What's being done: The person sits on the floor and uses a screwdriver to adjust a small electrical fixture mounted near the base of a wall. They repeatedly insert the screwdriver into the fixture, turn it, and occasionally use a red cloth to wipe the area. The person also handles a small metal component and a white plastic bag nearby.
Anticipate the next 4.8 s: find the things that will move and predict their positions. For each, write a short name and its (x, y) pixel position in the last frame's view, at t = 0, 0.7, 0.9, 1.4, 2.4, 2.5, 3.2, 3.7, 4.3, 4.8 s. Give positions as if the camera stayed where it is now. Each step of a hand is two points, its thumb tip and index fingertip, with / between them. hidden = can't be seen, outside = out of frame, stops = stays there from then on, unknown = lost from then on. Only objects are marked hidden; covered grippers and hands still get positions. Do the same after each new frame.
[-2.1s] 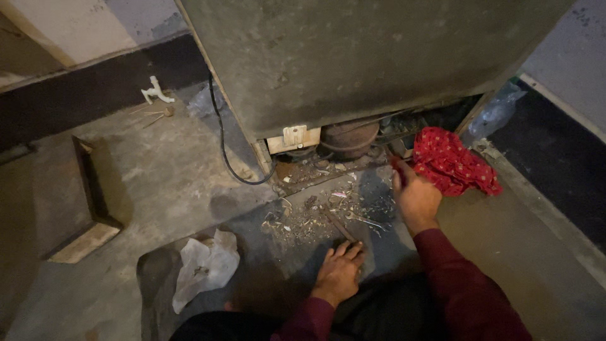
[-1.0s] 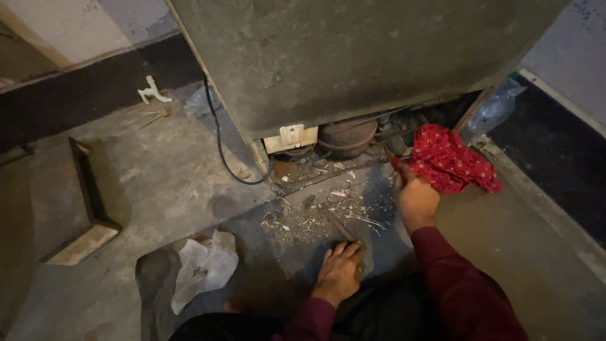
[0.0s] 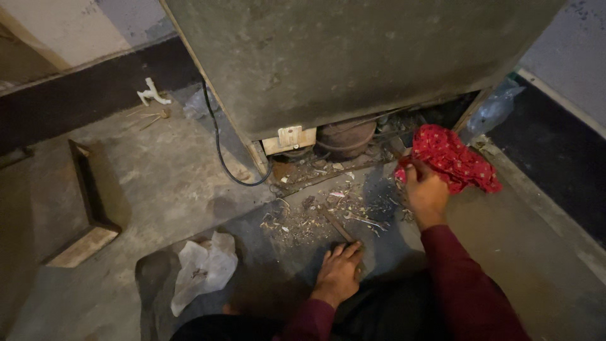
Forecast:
red-handled screwdriver: (402, 161) (397, 163) (388, 166) (385, 168) (320, 210) (318, 205) (310, 211) (291, 217) (298, 216) (304, 214)
black power cord: (217, 134) (217, 134) (217, 134) (217, 134) (217, 134) (217, 134) (217, 134) (217, 134) (217, 134) (203, 135)
left hand: (356, 272)/(362, 248) (357, 271)/(361, 248) (356, 272)/(362, 249) (355, 271)/(360, 252) (286, 238)/(280, 213) (288, 237)/(282, 211) (272, 211)/(255, 178) (277, 211)/(261, 182) (270, 214)/(256, 182) (268, 192)/(263, 187)
right hand: (409, 166)/(412, 162) (410, 168)/(410, 167) (391, 177)/(394, 167) (387, 181)/(393, 168) (328, 228)/(331, 210) (326, 225)/(331, 207) (325, 240)/(327, 225) (307, 250)/(306, 231) (312, 245)/(314, 230) (318, 238)/(321, 223)

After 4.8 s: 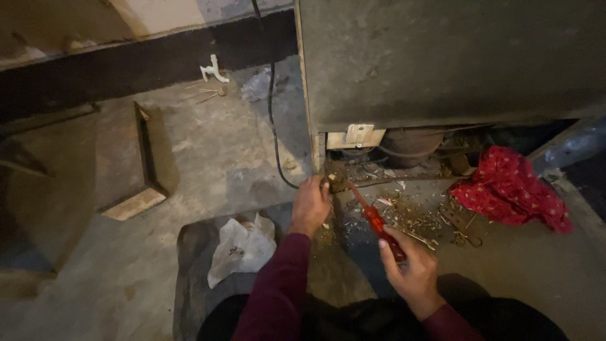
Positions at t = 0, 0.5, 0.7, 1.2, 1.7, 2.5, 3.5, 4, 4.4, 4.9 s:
red-handled screwdriver: (371, 214) (370, 213) (370, 211) (381, 213) (379, 219) (375, 231) (373, 226) (385, 219) stops
black power cord: (271, 116) (276, 118) (270, 115) (272, 120) (270, 121) (262, 136) (281, 131) (281, 132) (278, 134) (277, 138)
left hand: (327, 184)/(321, 178) (323, 190)/(320, 187) (323, 192)/(318, 189) (325, 195)/(321, 191) (326, 203)/(323, 199) (329, 243)/(326, 233) (334, 206)/(314, 189) (332, 206)/(323, 220) (331, 211)/(321, 208) (336, 222)/(321, 195)
right hand: (382, 241)/(389, 227) (382, 243)/(388, 227) (384, 243)/(390, 230) (394, 247)/(401, 232) (390, 254)/(397, 237) (388, 257)/(395, 240) (386, 252)/(393, 237) (397, 248)/(404, 233) (396, 253)/(404, 237) (402, 254)/(408, 239)

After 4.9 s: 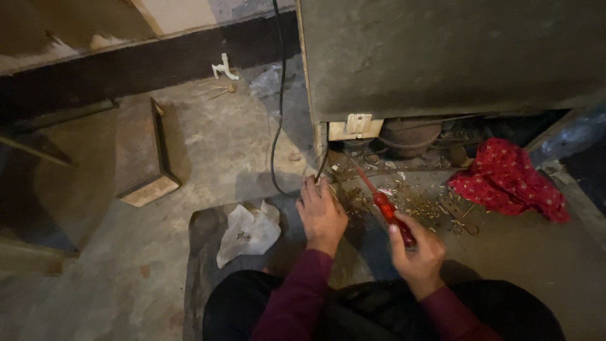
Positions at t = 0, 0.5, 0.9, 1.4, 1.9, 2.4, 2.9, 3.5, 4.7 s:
red-handled screwdriver: (380, 198) (379, 203) (359, 208) (369, 206) (368, 206) (360, 212) (348, 213) (348, 215) (359, 209)
left hand: (335, 202)/(321, 177) (354, 211)/(345, 189) (357, 218)/(364, 209) (363, 209)/(372, 209) (365, 206)/(373, 209) (355, 206)/(360, 211) (350, 209)/(354, 213) (355, 221)/(356, 219) (370, 223)/(363, 221)
right hand: (393, 226)/(399, 212) (391, 226)/(396, 213) (372, 232)/(375, 220) (373, 228)/(378, 215) (370, 229)/(376, 214) (366, 233)/(371, 217) (354, 245)/(358, 219) (367, 240)/(364, 214) (369, 239)/(376, 233)

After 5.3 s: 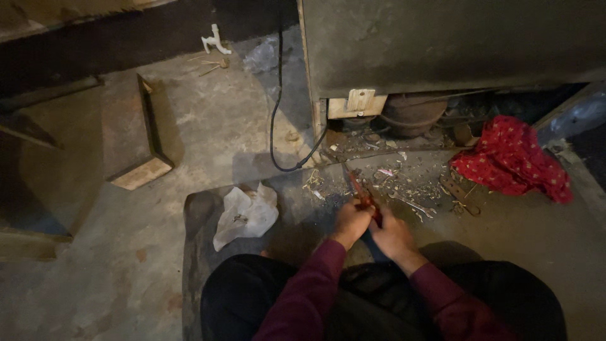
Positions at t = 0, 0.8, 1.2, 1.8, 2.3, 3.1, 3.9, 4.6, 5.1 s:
red-handled screwdriver: (363, 195) (373, 182) (364, 189) (368, 189) (380, 199) (379, 199) (381, 204) (395, 176) (389, 178)
left hand: (373, 207)/(370, 205) (372, 201)/(368, 201) (368, 197)/(364, 194) (362, 206)/(358, 194) (315, 173)/(310, 164) (323, 163)/(325, 164) (340, 183)/(332, 169) (326, 175)/(315, 161) (325, 163)/(331, 159)
right hand: (369, 219)/(378, 204) (378, 196)/(382, 178) (373, 204)/(373, 188) (381, 201)/(381, 187) (390, 209)/(389, 196) (388, 210)/(389, 195) (392, 215)/(395, 203) (403, 193)/(412, 178) (398, 197)/(404, 181)

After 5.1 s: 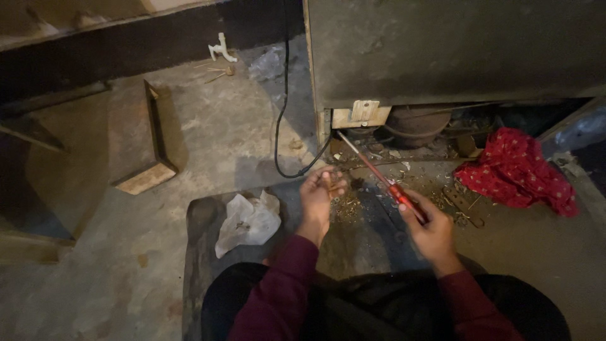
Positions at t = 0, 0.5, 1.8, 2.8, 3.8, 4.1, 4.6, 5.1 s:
red-handled screwdriver: (392, 189) (388, 190) (373, 199) (377, 196) (394, 194) (396, 192) (395, 194) (393, 198)
left hand: (327, 173)/(333, 169) (318, 172)/(324, 167) (313, 171)/(314, 168) (321, 173)/(321, 173) (341, 179)/(337, 175) (343, 180)/(339, 179) (352, 198)/(350, 192) (352, 203)/(350, 186)
right hand: (401, 207)/(406, 192) (397, 207)/(403, 193) (382, 213)/(388, 198) (386, 211)/(393, 201) (400, 205)/(406, 200) (403, 205)/(408, 200) (402, 205)/(407, 201) (398, 210)/(403, 206)

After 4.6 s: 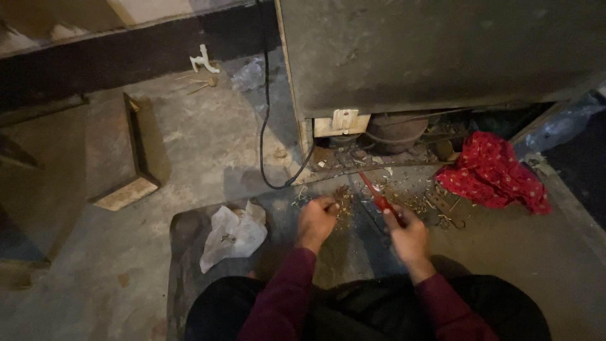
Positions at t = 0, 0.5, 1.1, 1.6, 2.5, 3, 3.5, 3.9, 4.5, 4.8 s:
red-handled screwdriver: (379, 200) (377, 203) (377, 200) (399, 187) (372, 222) (356, 192) (343, 191) (323, 207) (343, 218) (346, 207)
rusty flat blade with dark handle: (371, 217) (371, 217) (371, 217) (371, 217) (374, 223) (375, 226) (376, 220) (374, 211) (380, 205) (388, 199)
left hand: (336, 205)/(334, 199) (337, 210)/(334, 193) (345, 226)/(340, 217) (346, 224)/(345, 208) (369, 231)/(367, 220) (362, 198)/(354, 192) (347, 184)/(327, 171) (319, 205)/(307, 203) (344, 226)/(335, 225) (347, 211)/(337, 210)
right hand: (386, 210)/(390, 206) (383, 215)/(387, 210) (383, 215)/(392, 204) (407, 197)/(414, 193) (387, 209)/(373, 218) (378, 243)/(390, 236) (385, 238)/(395, 236) (381, 227)/(386, 230) (383, 217)/(382, 226) (389, 205)/(386, 213)

